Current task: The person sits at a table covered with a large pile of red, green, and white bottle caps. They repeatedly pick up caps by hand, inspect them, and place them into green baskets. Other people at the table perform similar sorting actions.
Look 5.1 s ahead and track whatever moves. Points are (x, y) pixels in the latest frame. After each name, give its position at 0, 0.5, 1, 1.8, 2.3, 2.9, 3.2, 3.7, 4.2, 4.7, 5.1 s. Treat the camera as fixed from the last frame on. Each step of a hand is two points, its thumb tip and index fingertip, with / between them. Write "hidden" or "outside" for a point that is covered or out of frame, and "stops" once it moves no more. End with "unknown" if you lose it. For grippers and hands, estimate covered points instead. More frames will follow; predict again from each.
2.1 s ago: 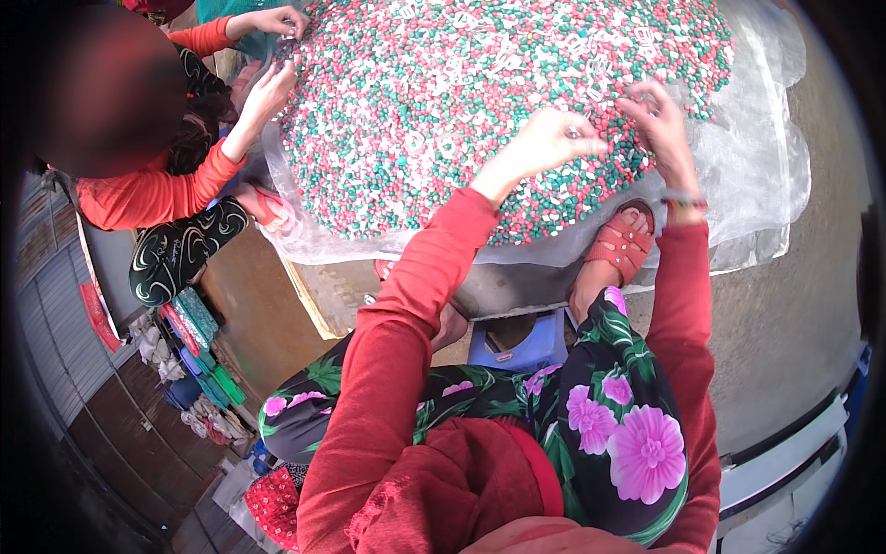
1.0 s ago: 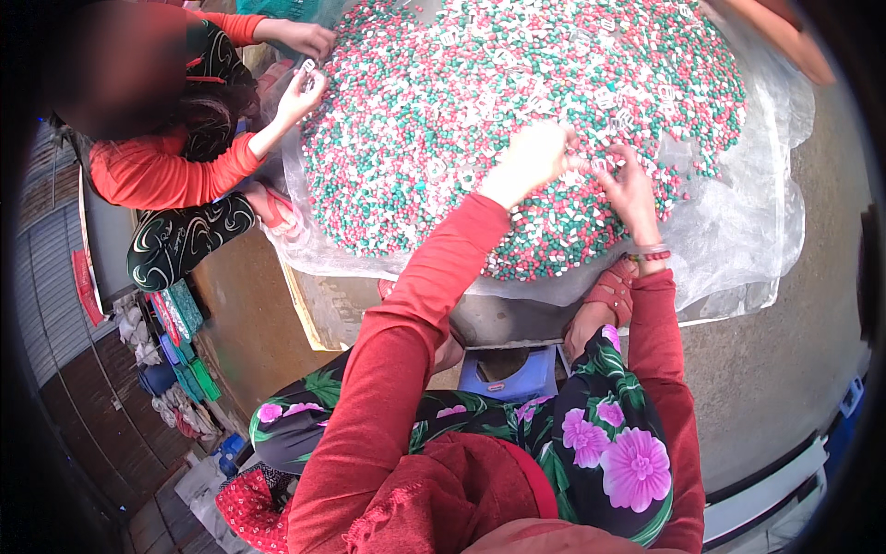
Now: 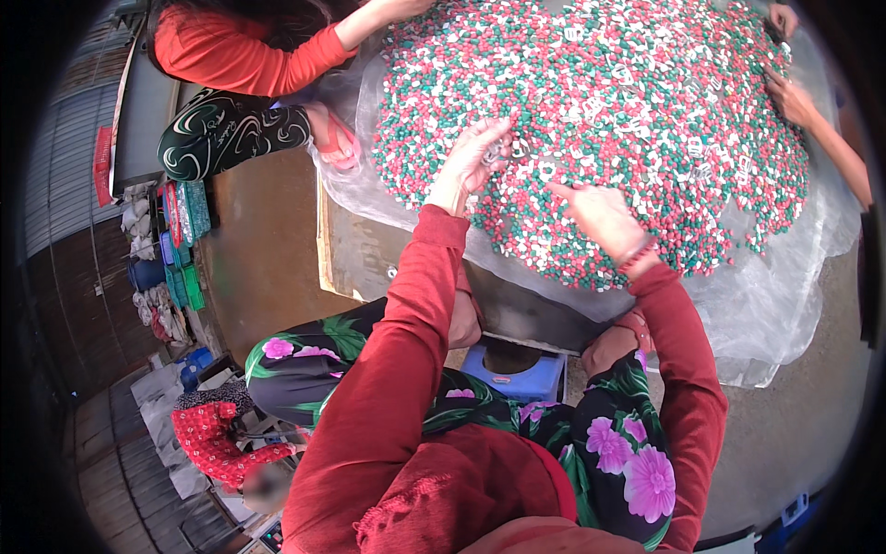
bunch of silver metal buckles: (496, 152) (538, 155) (541, 153) (550, 147) (610, 174) (620, 197) (622, 201) (625, 209) (601, 170) (628, 196) (631, 212)
bunch of silver metal buckles: hidden hidden hidden (690, 240) (684, 252) (659, 233) (667, 228) (667, 236) (696, 240) (658, 238) (649, 256)
left hand: (500, 124)/(505, 129) (554, 164)/(545, 156) (557, 163)/(544, 152) (556, 121)/(559, 126) (628, 186)/(615, 178) (643, 199)/(638, 194) (644, 225)/(659, 204) (647, 220)/(644, 214) (600, 158)/(601, 157) (641, 190)/(643, 183) (651, 222)/(652, 211)
right hand: (580, 200)/(562, 177) (621, 181)/(613, 169) (591, 166)/(584, 141) (704, 215)/(695, 206) (691, 223)/(691, 211) (663, 217)/(658, 207) (662, 218)/(661, 211) (666, 220)/(663, 213) (677, 216)/(673, 207) (651, 217)/(647, 202) (643, 231)/(634, 236)

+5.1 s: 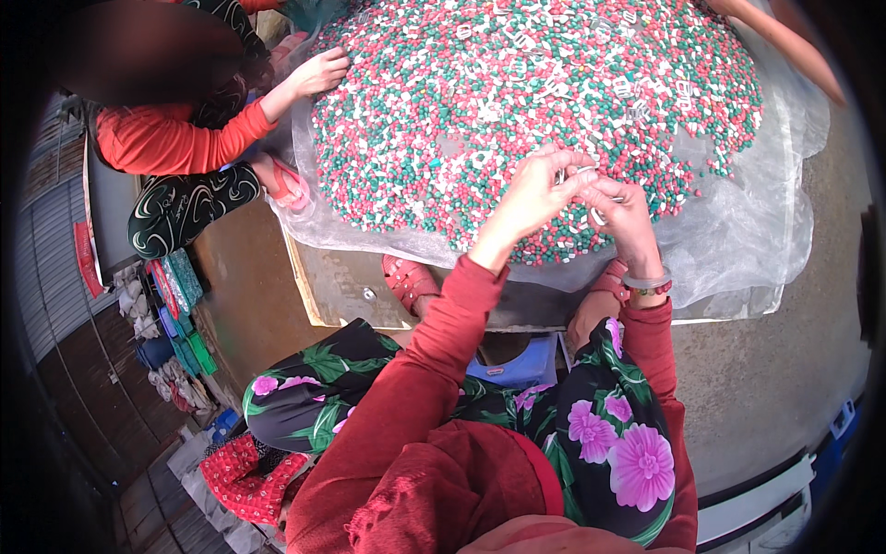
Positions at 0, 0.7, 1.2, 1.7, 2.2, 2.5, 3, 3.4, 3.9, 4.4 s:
bunch of silver metal buckles: (565, 175) (576, 169) (576, 170) (565, 176) (554, 182) (527, 127) (532, 101) (564, 165) (569, 174) (501, 176)
bunch of silver metal buckles: (599, 213) (630, 217) (619, 224) (619, 223) (642, 225) (669, 234) (654, 222) (614, 212) (611, 218) (635, 212)
left hand: (588, 178)/(588, 167) (601, 174)/(600, 179) (603, 177)/(607, 162) (613, 182)/(620, 167) (576, 178)/(576, 176) (521, 84)/(545, 103) (559, 103)/(555, 97) (580, 161)/(584, 152) (595, 171)/(600, 156) (492, 134)/(519, 164)
right hand: (585, 190)/(578, 197) (620, 184)/(612, 193) (604, 190)/(595, 200) (604, 189)/(595, 188) (639, 191)/(632, 190) (692, 217)/(671, 216) (654, 184)/(634, 169) (609, 180)/(596, 174) (604, 188)/(599, 181) (646, 181)/(633, 178)

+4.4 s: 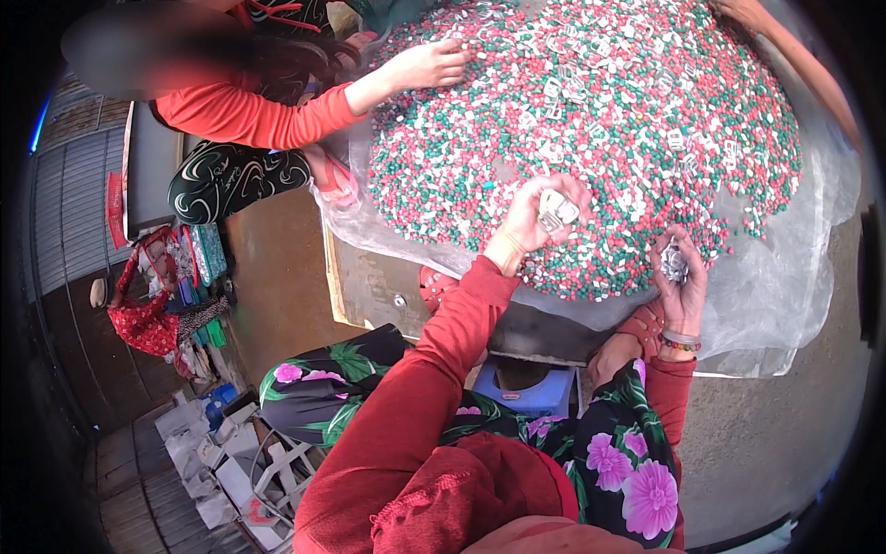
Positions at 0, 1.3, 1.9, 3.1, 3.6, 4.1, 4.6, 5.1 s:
bunch of silver metal buckles: (556, 211) (588, 198) (587, 99) hidden hidden hidden hidden hidden
left hand: (554, 169)/(575, 201) (588, 174)/(598, 176) (565, 70)/(579, 53) (560, 162)/(566, 145) (503, 140)/(508, 123) (465, 131)/(493, 130) (563, 190)/(544, 172) (495, 171)/(512, 162)
right hand: (687, 234)/(675, 229) (709, 231)/(686, 232) (713, 248)/(702, 211) (620, 176)/(634, 143) (583, 144)/(576, 108) (534, 160)/(535, 156) (665, 229)/(666, 219) (640, 245)/(649, 243)

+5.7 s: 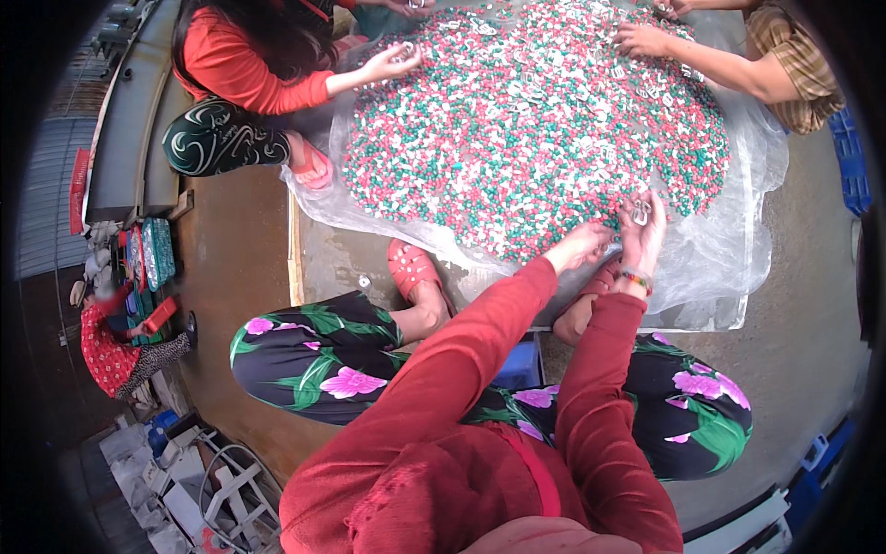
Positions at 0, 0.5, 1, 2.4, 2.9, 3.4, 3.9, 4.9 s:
bunch of silver metal buckles: (638, 212) hidden hidden (610, 117) (601, 130) (590, 145) (600, 128) (642, 56)
left hand: (609, 231)/(615, 234) (480, 153)/(485, 150) (554, 157)/(539, 142) (513, 144)/(503, 143) (500, 108)/(503, 112) (529, 135)/(522, 126) (531, 123)/(521, 113) (519, 119)/(515, 117)
right hand: (652, 193)/(643, 190) (602, 168)/(611, 169) (613, 192)/(605, 202) (598, 114)/(621, 99) (534, 161)/(546, 153) (583, 148)/(603, 123) (554, 145)/(563, 130) (602, 13)/(591, 27)

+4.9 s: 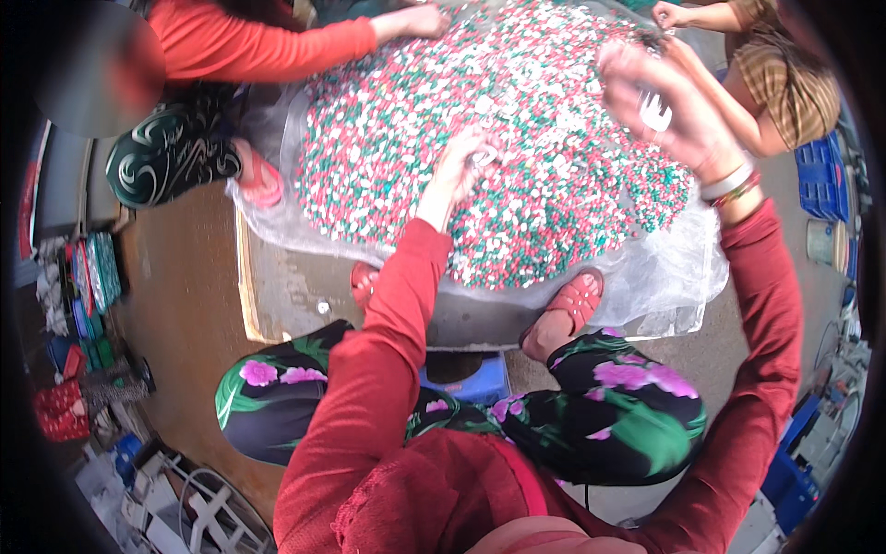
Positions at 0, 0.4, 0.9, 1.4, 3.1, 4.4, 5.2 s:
bunch of silver metal buckles: (480, 158) (488, 158) (496, 159) (530, 129) (565, 184) (540, 219) hidden
bunch of silver metal buckles: (655, 114) (615, 165) (589, 196) hidden (595, 205) hidden hidden
left hand: (488, 143)/(483, 140) (563, 165)/(561, 161) (509, 173)/(496, 166) (537, 118)/(533, 118) (578, 191)/(584, 183) (541, 191)/(558, 191) (533, 156)/(542, 147)
right hand: (623, 59)/(605, 70) (598, 167)/(600, 160) (589, 183)/(588, 190) (599, 154)/(596, 160) (591, 205)/(584, 211) (612, 211)/(614, 194) (598, 154)/(605, 129)

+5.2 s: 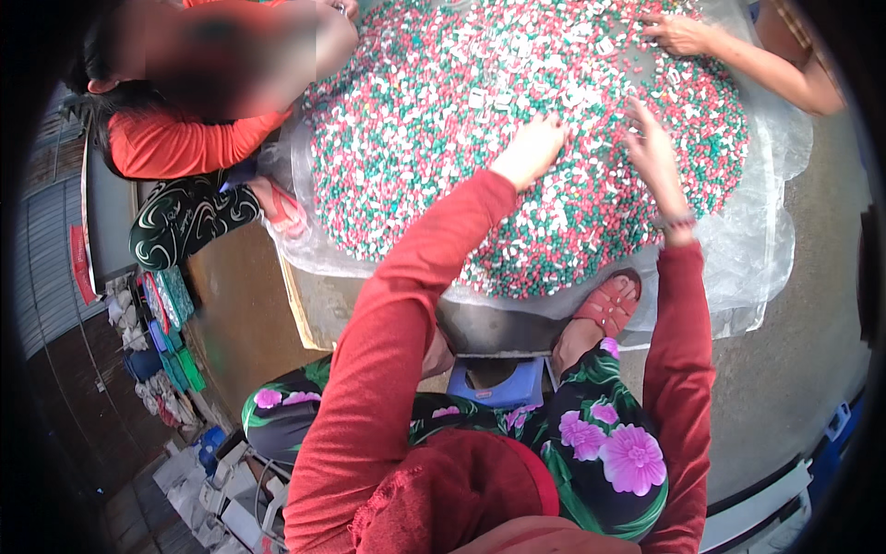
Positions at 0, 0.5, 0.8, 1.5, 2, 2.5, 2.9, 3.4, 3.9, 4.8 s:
bunch of silver metal buckles: hidden hidden hidden hidden hidden (604, 172) (619, 177) (614, 174) (610, 170) (583, 156)
left hand: (546, 141)/(557, 129) (499, 148)/(492, 143) (513, 131)/(512, 123) (511, 162)/(496, 141) (486, 143)/(486, 150) (538, 166)/(529, 148) (541, 169)/(535, 158) (533, 137)/(536, 127) (535, 176)/(530, 153) (540, 115)/(537, 109)
right hand: (621, 129)/(624, 95) (554, 156)/(547, 134) (576, 155)/(574, 126) (557, 148)/(552, 131) (570, 156)/(566, 149) (590, 158)/(596, 162) (622, 155)/(622, 163) (571, 147)/(577, 145) (600, 152)/(597, 151) (580, 154)/(584, 153)

